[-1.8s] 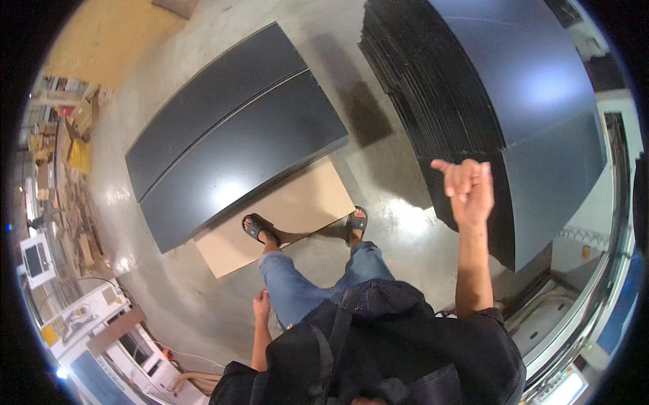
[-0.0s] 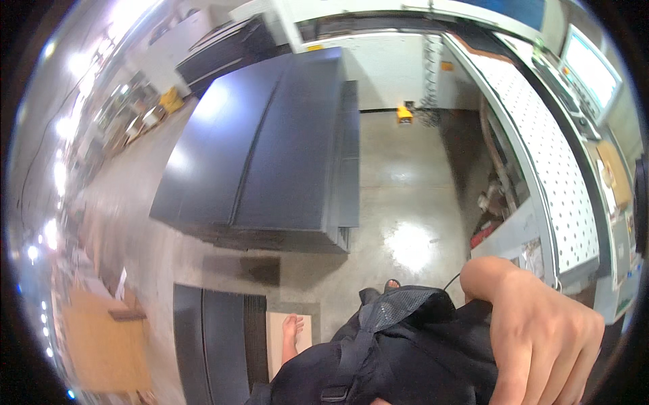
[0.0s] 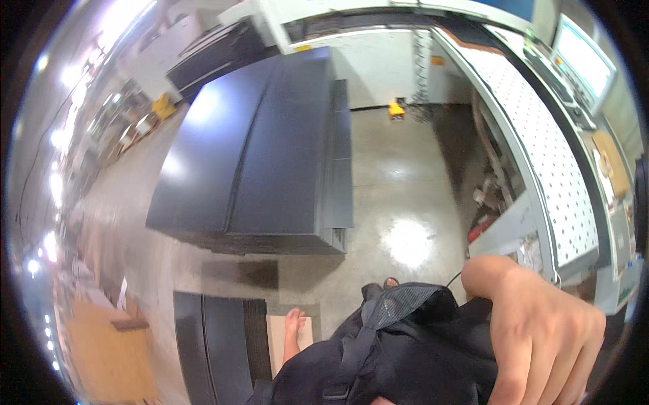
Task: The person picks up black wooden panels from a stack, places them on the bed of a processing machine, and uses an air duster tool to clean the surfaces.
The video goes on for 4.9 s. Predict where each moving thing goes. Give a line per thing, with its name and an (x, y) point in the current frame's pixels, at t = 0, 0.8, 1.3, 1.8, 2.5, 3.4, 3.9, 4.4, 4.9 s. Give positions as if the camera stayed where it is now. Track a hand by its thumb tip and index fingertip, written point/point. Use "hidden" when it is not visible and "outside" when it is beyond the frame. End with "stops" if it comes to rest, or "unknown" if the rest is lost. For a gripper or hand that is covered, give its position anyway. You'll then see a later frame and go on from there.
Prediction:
black air duster gun with metal nozzle: hidden (418, 2) (418, 2) (418, 2) (418, 2) (449, 24) (447, 34) (453, 43) (399, 50)
left hand: (298, 307)/(298, 307) (370, 188)/(370, 191) (413, 44)/(422, 47) (423, 22)/(433, 26) (417, 32)/(420, 38) (400, 50)/(399, 52) (411, 54)/(410, 56) (408, 67)/(406, 69) (370, 103)/(369, 106)

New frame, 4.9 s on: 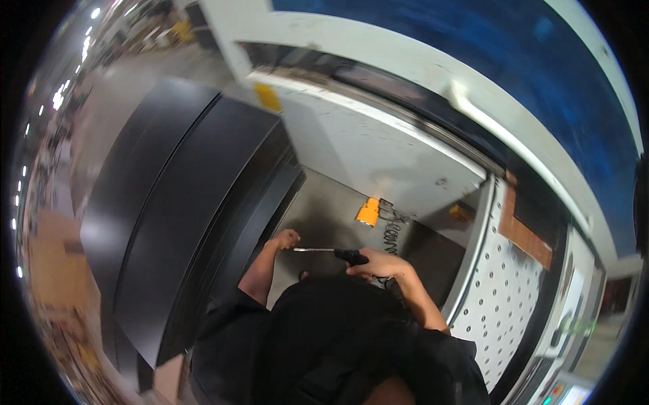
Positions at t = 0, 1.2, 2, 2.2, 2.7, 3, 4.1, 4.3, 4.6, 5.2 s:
black air duster gun with metal nozzle: (348, 256) (235, 202) (194, 252) (198, 238) (174, 234) (179, 297) (150, 286) (153, 284) (163, 290) (188, 229)
black wooden panel: (191, 218) (191, 218) (185, 246) (186, 250) (194, 273) (183, 287) (184, 284) (187, 283) (193, 278) (221, 254)
left hand: (299, 238)/(297, 241) (252, 246)/(252, 244) (162, 271)/(151, 269) (168, 269)/(156, 268) (178, 282)/(165, 282) (183, 350)/(178, 359) (188, 377)/(192, 372) (193, 376)/(196, 370) (193, 381)/(199, 376) (182, 385)/(191, 385)
right hand: (347, 270)/(352, 268) (246, 216)/(251, 214) (211, 260)/(216, 257) (215, 247)/(220, 245) (192, 241)/(195, 239) (193, 294)/(197, 288) (166, 290)/(168, 288) (169, 289)/(171, 286) (178, 294)/(182, 287) (200, 236)/(208, 231)

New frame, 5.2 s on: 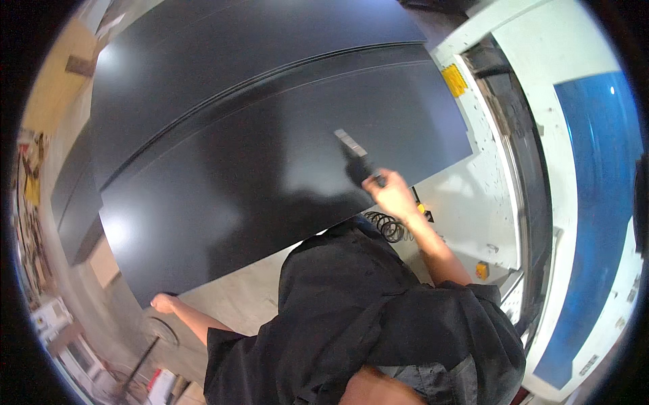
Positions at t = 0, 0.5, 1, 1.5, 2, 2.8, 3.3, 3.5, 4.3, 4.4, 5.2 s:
black air duster gun with metal nozzle: (369, 170) (431, 189) (487, 203) (453, 198) (487, 160) (460, 184) (493, 220) (452, 237) (423, 261) (429, 266) (543, 289)
black wooden panel: (279, 167) (312, 154) (337, 141) (354, 146) (373, 152) (370, 155) (367, 156) (366, 151) (334, 166) (338, 163) (343, 150)
left hand: (152, 300)/(162, 300) (271, 129)/(252, 107) (347, 88)/(336, 65) (356, 99)/(344, 76) (363, 109)/(350, 88) (361, 105)/(348, 86) (370, 113)/(363, 91) (366, 151)/(365, 129) (327, 231)/(310, 200) (329, 235)/(317, 203) (303, 221)/(305, 195)
right hand: (367, 183)/(368, 179) (411, 204)/(409, 203) (460, 215)/(458, 216) (443, 213)/(438, 211) (462, 172)/(461, 175) (447, 199)/(443, 197) (466, 235)/(463, 236) (434, 252)/(430, 252) (407, 270)/(406, 265) (410, 274)/(408, 269) (519, 271)/(519, 267)

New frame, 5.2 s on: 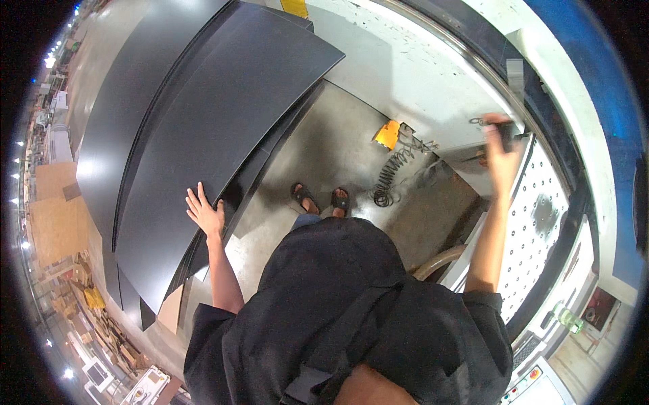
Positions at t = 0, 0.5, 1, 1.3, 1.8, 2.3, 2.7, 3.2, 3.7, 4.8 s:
black air duster gun with metal nozzle: (509, 127) (583, 124) (579, 122) (584, 129) stops
black wooden panel: (208, 132) (205, 127) (200, 133) (204, 136) (201, 146) (227, 121) (217, 108) (249, 55) stops
left hand: (220, 202)/(199, 183) (221, 201)/(200, 182) (227, 199)/(201, 183) (228, 202)/(209, 174) (226, 204)/(216, 176) (225, 210)/(214, 184) (217, 195)/(204, 167) (245, 121)/(250, 105) (337, 200)/(360, 198) (564, 126)/(576, 91)
right hand: (489, 126)/(489, 120) (571, 112)/(574, 109) (571, 114)/(574, 112) (540, 131)/(543, 140) (372, 83)/(382, 77) (354, 85)/(352, 88) (361, 83)/(358, 89) (356, 164)/(351, 164) (350, 234)/(349, 229) (412, 329)/(415, 326)

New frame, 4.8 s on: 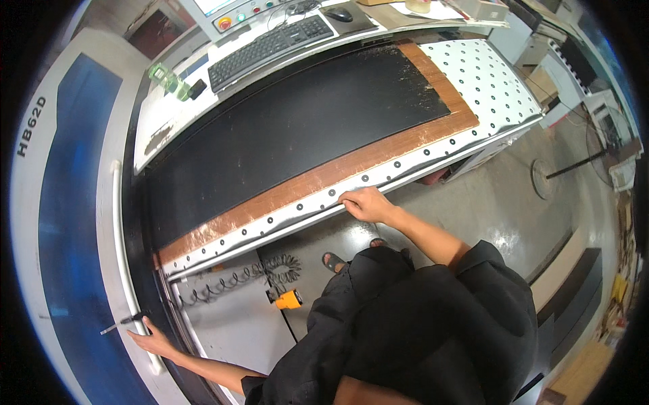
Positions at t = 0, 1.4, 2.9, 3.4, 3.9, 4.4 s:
black air duster gun with metal nozzle: (132, 320) (368, 124) (223, 246) (194, 242) (224, 241) (157, 300)
black wooden panel: (289, 137) (289, 137) (274, 162) (267, 174) (276, 179) (288, 189)
left hand: (145, 316)/(128, 329) (371, 136)/(360, 149) (240, 253)/(251, 247) (214, 247)/(226, 244) (238, 246)/(251, 244) (172, 291)/(182, 297)
right hand: (346, 203)/(342, 201) (446, 134)/(448, 129) (258, 132)/(251, 121) (227, 127)/(228, 114) (250, 134)/(244, 120) (269, 135)/(261, 123)

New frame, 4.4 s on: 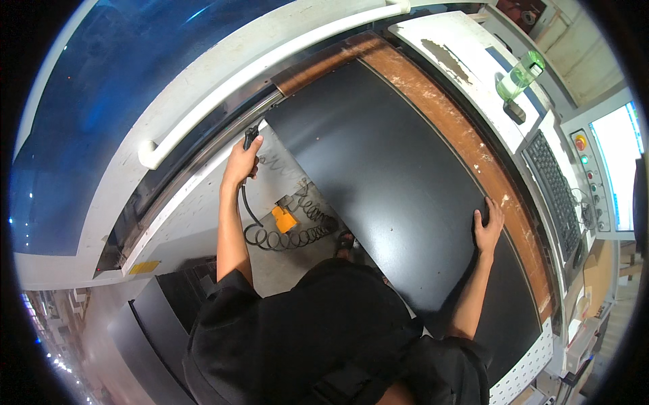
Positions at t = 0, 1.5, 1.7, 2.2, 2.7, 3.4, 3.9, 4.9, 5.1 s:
black air duster gun with metal nozzle: (250, 137) (462, 279) (497, 318) (505, 267) (188, 73) (185, 120) (195, 187) stops
black wooden panel: (406, 202) (467, 263) (471, 281) (453, 260) (439, 244) (423, 247) (450, 365) (441, 396) outside
left hand: (266, 136)/(262, 147) (382, 238)/(383, 243) (414, 259)/(408, 262) (378, 138)/(369, 137) (204, 50)/(187, 52) (202, 93)/(172, 88) (323, 247)/(343, 225) (410, 386)/(431, 398) (435, 387)/(450, 397)
right hand: (478, 211)/(488, 198) (472, 267)/(476, 260) (482, 313)/(488, 308) (491, 374)/(497, 376) (492, 374)/(497, 377) (462, 388)/(454, 389) (463, 401)/(451, 399) outside outside

